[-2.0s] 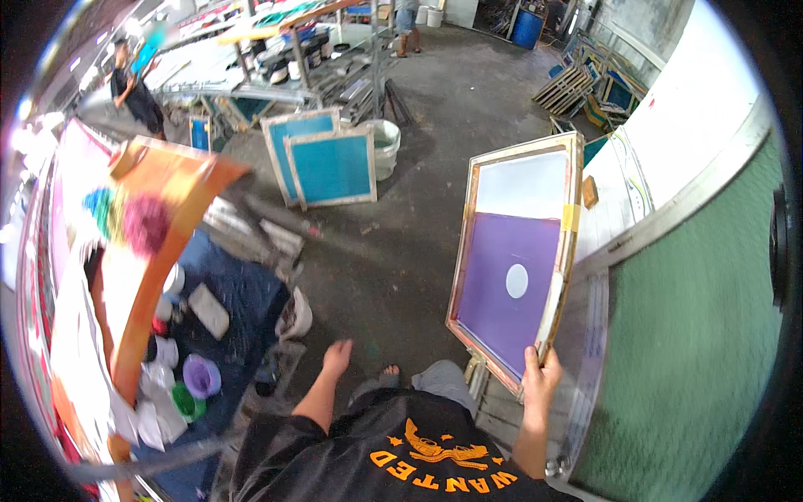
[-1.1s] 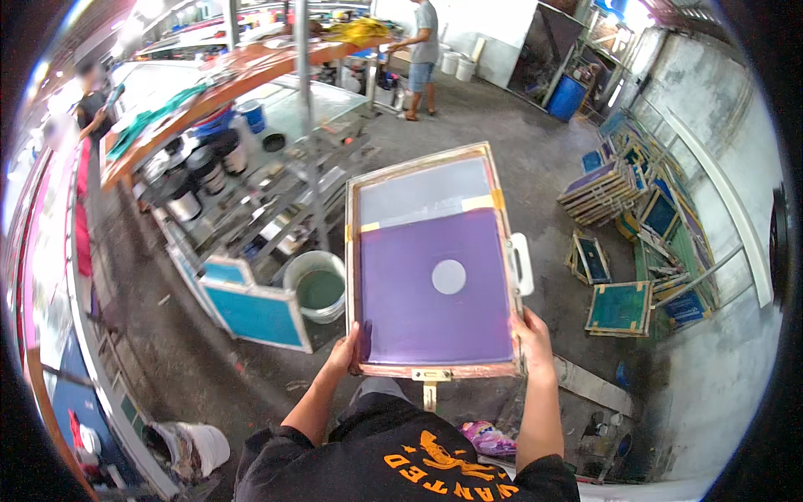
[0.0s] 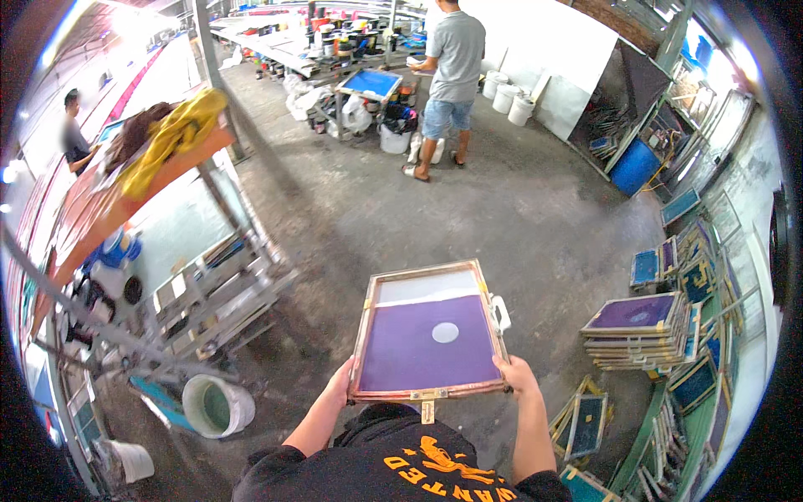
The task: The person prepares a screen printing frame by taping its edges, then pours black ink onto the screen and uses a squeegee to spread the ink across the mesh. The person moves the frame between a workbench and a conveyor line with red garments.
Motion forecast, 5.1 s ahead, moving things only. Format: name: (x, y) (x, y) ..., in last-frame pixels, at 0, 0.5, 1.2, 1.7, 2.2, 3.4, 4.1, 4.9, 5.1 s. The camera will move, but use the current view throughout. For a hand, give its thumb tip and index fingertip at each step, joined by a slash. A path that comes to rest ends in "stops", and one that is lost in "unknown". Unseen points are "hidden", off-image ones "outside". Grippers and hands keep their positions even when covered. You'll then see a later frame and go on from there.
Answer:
purple screen printing frame with a circle stencil: (429, 333) (531, 287) (530, 192) (529, 173) (476, 166) (318, 343) (279, 329) (289, 330) (289, 330)
left hand: (355, 353)/(372, 359) (445, 246)/(443, 262) (457, 206)/(466, 222) (465, 194)/(461, 212) (485, 196)/(484, 210) (386, 352)/(399, 351) (325, 370)/(336, 368) (393, 104)/(385, 109) (381, 77)/(370, 80)
right hand: (494, 359)/(494, 364) (539, 350)/(531, 355) (552, 239)/(550, 242) (546, 210)/(542, 212) (496, 177)/(500, 182) (373, 303)/(357, 298) (475, 221)/(479, 228) (480, 163)/(480, 168) (477, 154)/(477, 159)

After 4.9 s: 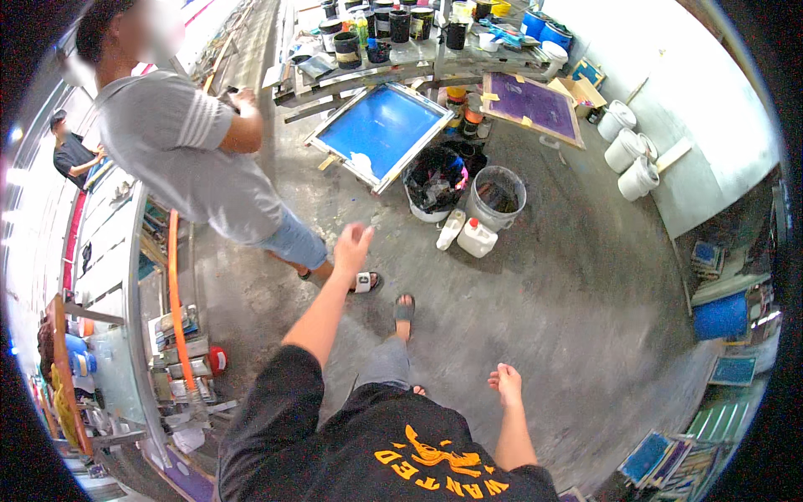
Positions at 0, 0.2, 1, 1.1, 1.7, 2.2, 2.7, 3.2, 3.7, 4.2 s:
small black ink cup: (378, 51) (378, 51) (376, 47) (376, 47) (387, 48) (463, 48) (469, 156) outside outside hidden
blue-handled ink spatula: (373, 44) (373, 44) (369, 50) (370, 51) (376, 49) (484, 63) (540, 154) outside outside hidden
left hand: (366, 231)/(356, 229) (390, 126)/(372, 125) (384, 66)/(356, 64) (385, 66)/(356, 64) (398, 68)/(366, 67) (458, 82)/(436, 58) (434, 216)/(387, 216) outside outside outside
right hand: (496, 365)/(493, 368) (501, 350)/(496, 356) (521, 316)/(522, 319) (521, 327)/(524, 325) (525, 290)/(523, 301) (527, 111)/(492, 130) (531, 187)/(514, 201) outside outside outside

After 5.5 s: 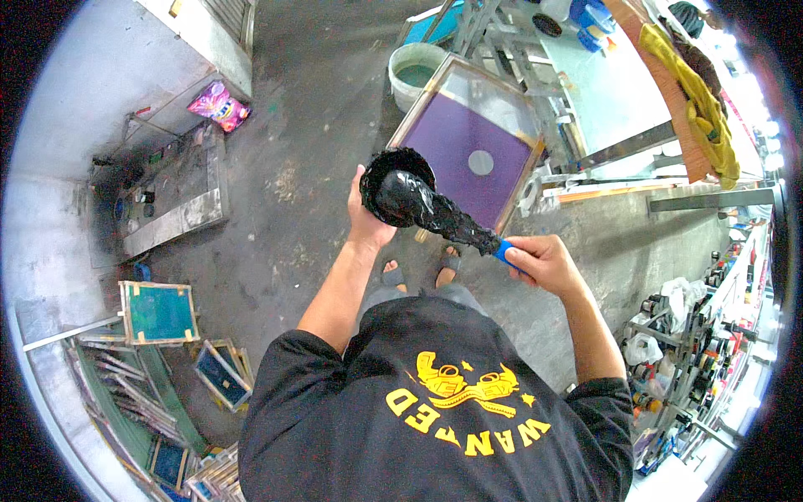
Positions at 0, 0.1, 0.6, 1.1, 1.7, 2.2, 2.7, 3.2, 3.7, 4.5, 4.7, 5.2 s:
small black ink cup: (398, 188) (408, 185) (374, 183) (324, 240) (335, 235) (333, 234) (374, 216) (411, 205) (402, 196) (383, 224) (439, 229) (593, 361)
blue-handled ink spatula: (462, 228) (474, 224) (530, 201) (489, 207) (496, 217) (495, 219) (495, 220) (452, 250) (477, 234) (507, 228) (520, 272) (581, 397)
left hand: (360, 169)/(394, 154) (378, 170)/(406, 155) (360, 171)/(393, 155) (296, 230)/(327, 214) (302, 224)/(334, 211) (304, 222)/(334, 210) (346, 196)/(373, 191) (386, 168)/(401, 168) (381, 177)/(408, 168) (355, 206)/(383, 200) (408, 199)/(433, 200) (583, 320)/(592, 332)
right hand: (507, 253)/(498, 247) (518, 252)/(508, 245) (571, 245)/(563, 232) (516, 241)/(511, 227) (504, 258)/(507, 244) (509, 258)/(509, 246) (512, 264)/(516, 252) (488, 271)/(481, 257) (523, 269)/(510, 261) (524, 263)/(520, 257) (550, 314)/(543, 304) (580, 404)/(576, 393)

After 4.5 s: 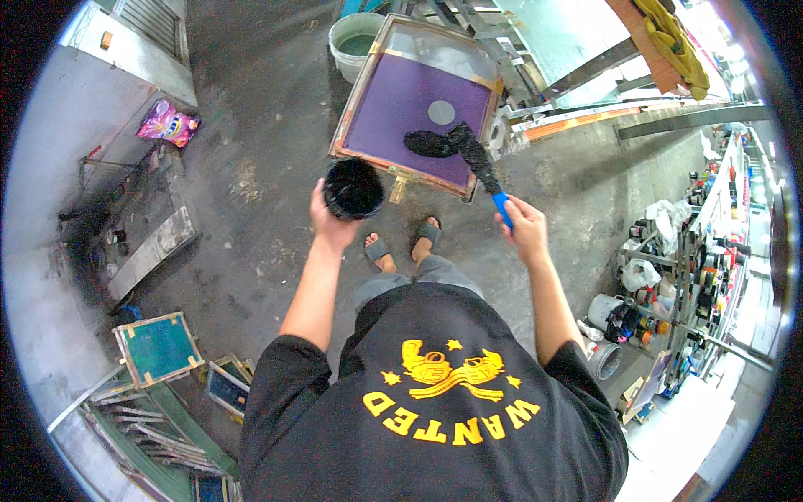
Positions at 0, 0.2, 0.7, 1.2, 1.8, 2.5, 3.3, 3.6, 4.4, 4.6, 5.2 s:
small black ink cup: (353, 190) (412, 182) (598, 289) (634, 315) (667, 323) (698, 303) stops
blue-handled ink spatula: (482, 169) (507, 209) (596, 330) (638, 357) (675, 346) (702, 320) (701, 312) stops
left hand: (321, 180)/(348, 168) (373, 161)/(399, 157) (580, 250)/(591, 261) (633, 293)/(631, 305) (670, 306)/(666, 316) (686, 291)/(675, 295) (704, 243)/(704, 255) (705, 245)/(702, 259) (688, 296)/(699, 291) stops
right hand: (507, 202)/(501, 197) (547, 247)/(537, 238) (596, 336)/(588, 325) (627, 372)/(626, 364) (662, 363)/(660, 361) (695, 332)/(693, 332) (678, 299)/(672, 298) (668, 303)/(660, 304) (641, 329)/(631, 331) (636, 337)/(625, 339) (636, 338)/(625, 342)

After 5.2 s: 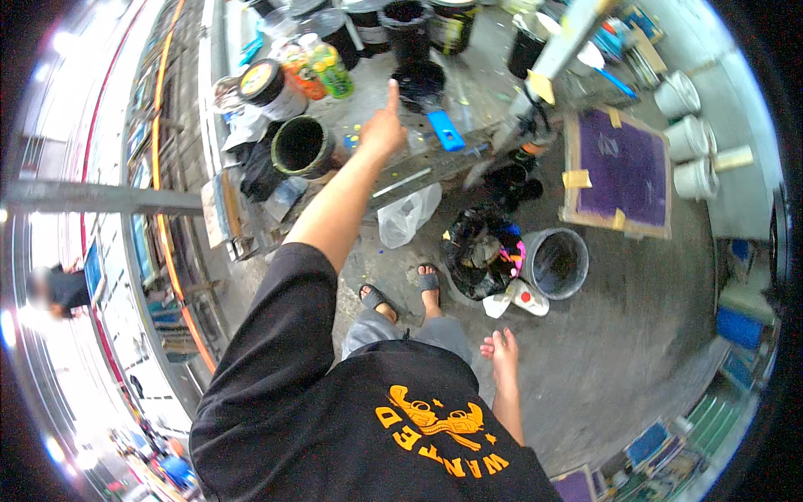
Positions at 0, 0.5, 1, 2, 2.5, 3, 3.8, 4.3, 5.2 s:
olive green rag: hidden hidden hidden hidden hidden hidden (552, 261) (557, 275) (568, 268)
left hand: (400, 131)/(388, 81) (390, 238)/(372, 190) (204, 351)/(208, 312) (277, 407)/(283, 406) (316, 349)/(316, 336) (419, 350)/(414, 338) (523, 324)/(517, 322) (551, 274)/(544, 272) (550, 266)/(553, 273)
right hand: (496, 331)/(505, 327) (483, 309)/(493, 300) (368, 270)/(379, 249) (377, 331)/(388, 316) (506, 361)/(507, 359) (558, 335)/(557, 332) (550, 271)/(550, 273) (559, 289)/(556, 288) (565, 276)/(562, 274)

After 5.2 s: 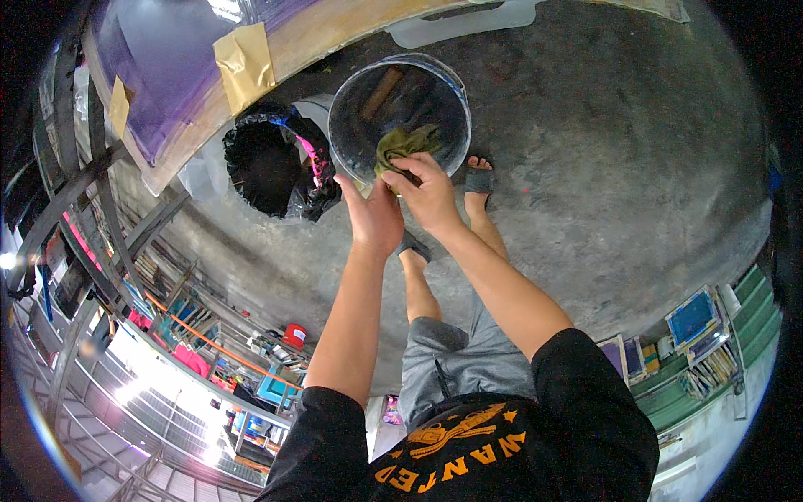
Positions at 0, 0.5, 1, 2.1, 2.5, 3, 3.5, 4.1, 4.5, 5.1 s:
olive green rag: (404, 148) (403, 131) (411, 141) hidden hidden hidden hidden hidden hidden hidden
brown cloth: hidden hidden hidden (253, 468) (253, 468) (253, 468) (247, 452) (247, 486) (214, 434) (182, 385)
left hand: (333, 176)/(392, 157) (336, 185)/(396, 164) (337, 196)/(394, 176) (428, 392)/(435, 391) (378, 411)/(386, 402) (272, 476)/(272, 473) (243, 457)/(249, 456) outside/(251, 501) (206, 432)/(203, 425) (192, 409)/(186, 393)
right hand: (388, 173)/(394, 163) (396, 148)/(404, 143) (402, 162)/(415, 148) (431, 236)/(437, 229) (309, 300)/(311, 286) (273, 325)/(273, 317) (249, 327)/(249, 317) (213, 328)/(216, 326) (193, 430)/(200, 426) (186, 409)/(190, 399)

